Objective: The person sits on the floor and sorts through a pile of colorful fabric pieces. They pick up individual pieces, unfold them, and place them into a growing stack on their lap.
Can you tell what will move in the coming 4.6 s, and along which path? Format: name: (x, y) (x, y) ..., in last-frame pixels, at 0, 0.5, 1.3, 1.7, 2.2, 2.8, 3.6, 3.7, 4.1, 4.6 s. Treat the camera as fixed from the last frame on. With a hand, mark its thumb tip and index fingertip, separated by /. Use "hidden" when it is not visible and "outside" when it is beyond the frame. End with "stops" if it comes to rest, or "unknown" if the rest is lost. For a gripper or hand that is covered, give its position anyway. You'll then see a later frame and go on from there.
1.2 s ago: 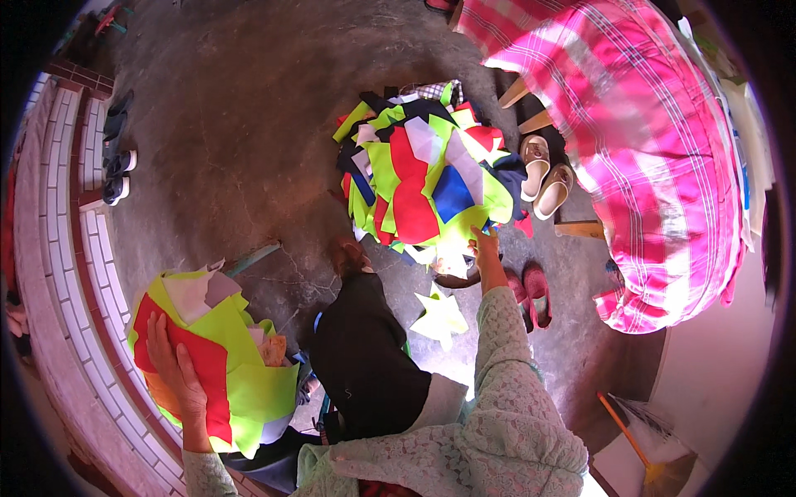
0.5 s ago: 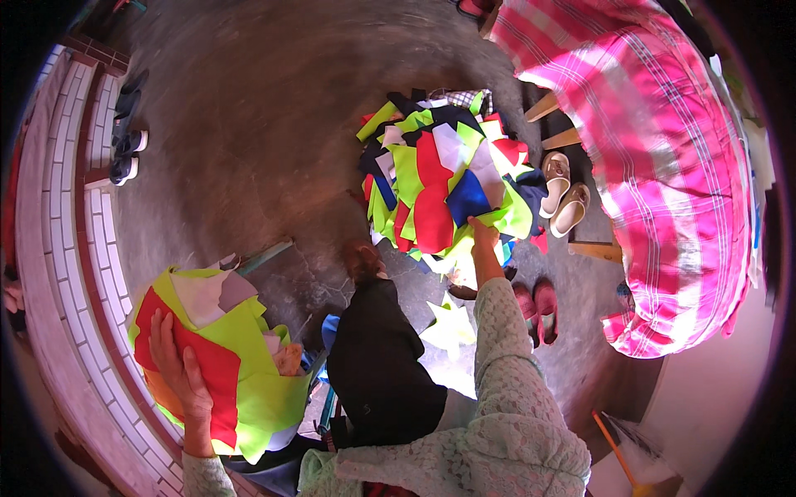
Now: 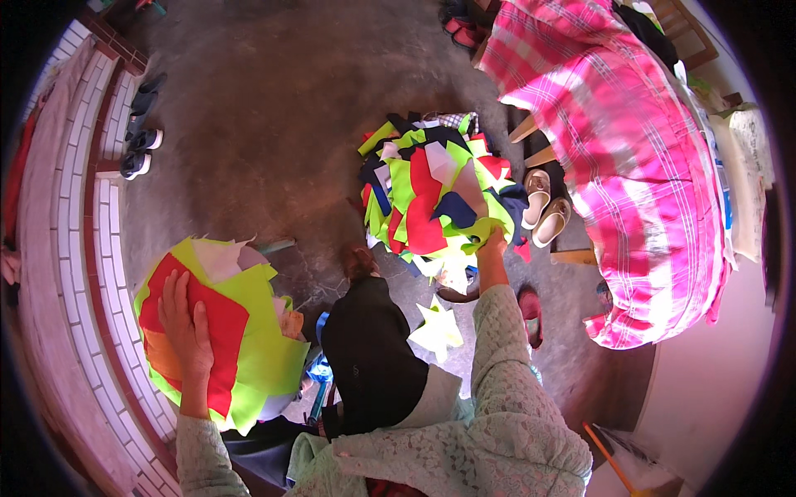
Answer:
lime green fabric piece: (489, 217) (473, 217) (301, 318) (300, 319) (296, 339) (299, 345) (310, 324) (313, 322) (313, 321) (315, 316)
lime green fabric piece: hidden hidden hidden hidden hidden hidden (240, 375) (219, 384) (211, 388) (185, 368)
left hand: (199, 299)/(185, 273) (203, 291)/(189, 267) (211, 281)/(194, 255) (255, 336)/(224, 311) (270, 335)/(260, 312) (257, 337)/(257, 315) (202, 381)/(204, 352) (184, 392)/(182, 360) (193, 397)/(175, 379) (168, 377)/(147, 360)
right hand: (495, 222)/(493, 220) (487, 221)/(472, 210) (298, 321)/(294, 299) (292, 327)/(286, 304) (290, 334)/(282, 317) (290, 327)/(280, 314) (293, 315)/(287, 293) (295, 313)/(288, 290) stops

